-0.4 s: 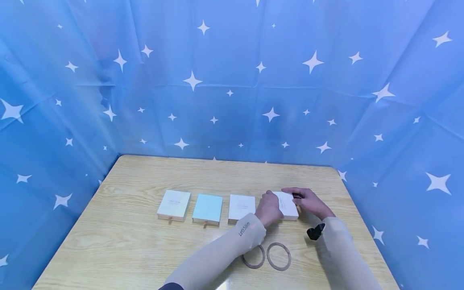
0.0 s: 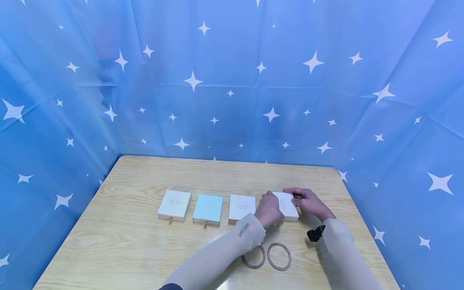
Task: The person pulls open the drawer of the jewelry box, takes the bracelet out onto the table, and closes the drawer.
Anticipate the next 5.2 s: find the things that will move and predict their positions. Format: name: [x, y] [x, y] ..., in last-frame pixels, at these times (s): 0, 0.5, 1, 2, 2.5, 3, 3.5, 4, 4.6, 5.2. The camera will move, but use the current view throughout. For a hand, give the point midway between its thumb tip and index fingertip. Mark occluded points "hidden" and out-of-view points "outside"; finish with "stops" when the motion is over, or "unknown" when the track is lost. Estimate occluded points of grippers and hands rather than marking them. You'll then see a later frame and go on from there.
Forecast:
right hand: [294, 195] [301, 195] [302, 206] [301, 207] [303, 206] [304, 207] [306, 206] [309, 206] [312, 206] [315, 206]

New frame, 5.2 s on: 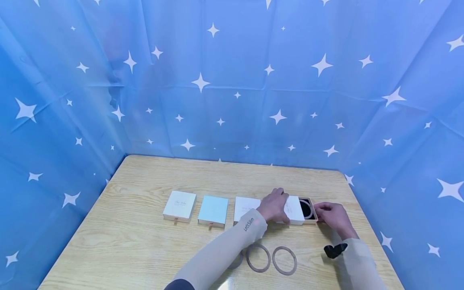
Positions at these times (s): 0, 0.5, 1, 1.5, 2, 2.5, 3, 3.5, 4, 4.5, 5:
right hand: [322, 209] [325, 209] [327, 209] [328, 210] [329, 208] [324, 203] [313, 208] [310, 209] stops

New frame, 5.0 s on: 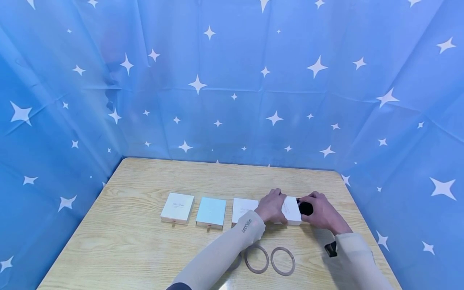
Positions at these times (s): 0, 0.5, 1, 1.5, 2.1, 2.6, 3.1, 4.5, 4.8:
translucent gray bangle bracelet: [308, 209] [310, 207] [312, 212] [314, 230] [309, 253] [309, 260] stops
right hand: [306, 209] [311, 204] [313, 210] [311, 229] [307, 255] [306, 264] [304, 261] [327, 195] [329, 194]

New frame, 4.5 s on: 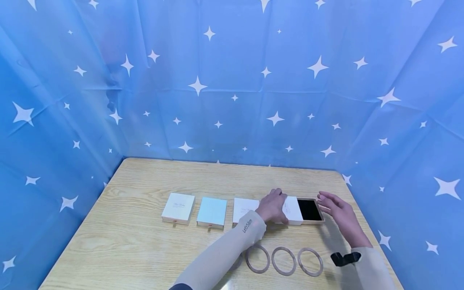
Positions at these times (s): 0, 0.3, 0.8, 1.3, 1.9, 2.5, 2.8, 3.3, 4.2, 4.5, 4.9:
right hand: [328, 195] [330, 194] [327, 206] [328, 210] [324, 210] [321, 210] [320, 209] [318, 210] [311, 209] [308, 209] [305, 209]

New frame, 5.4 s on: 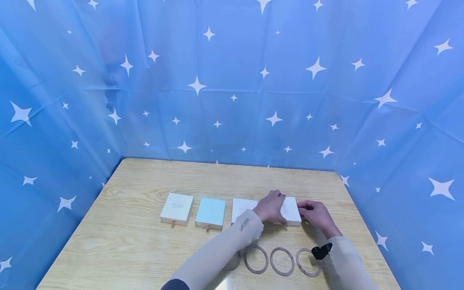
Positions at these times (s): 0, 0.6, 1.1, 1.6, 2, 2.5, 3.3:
left hand: [293, 210] [292, 199] [287, 206] [281, 211] [280, 211] [281, 214] [280, 203]
right hand: [304, 209] [306, 201] [301, 195] [298, 199] [298, 200] [300, 204] [301, 214]

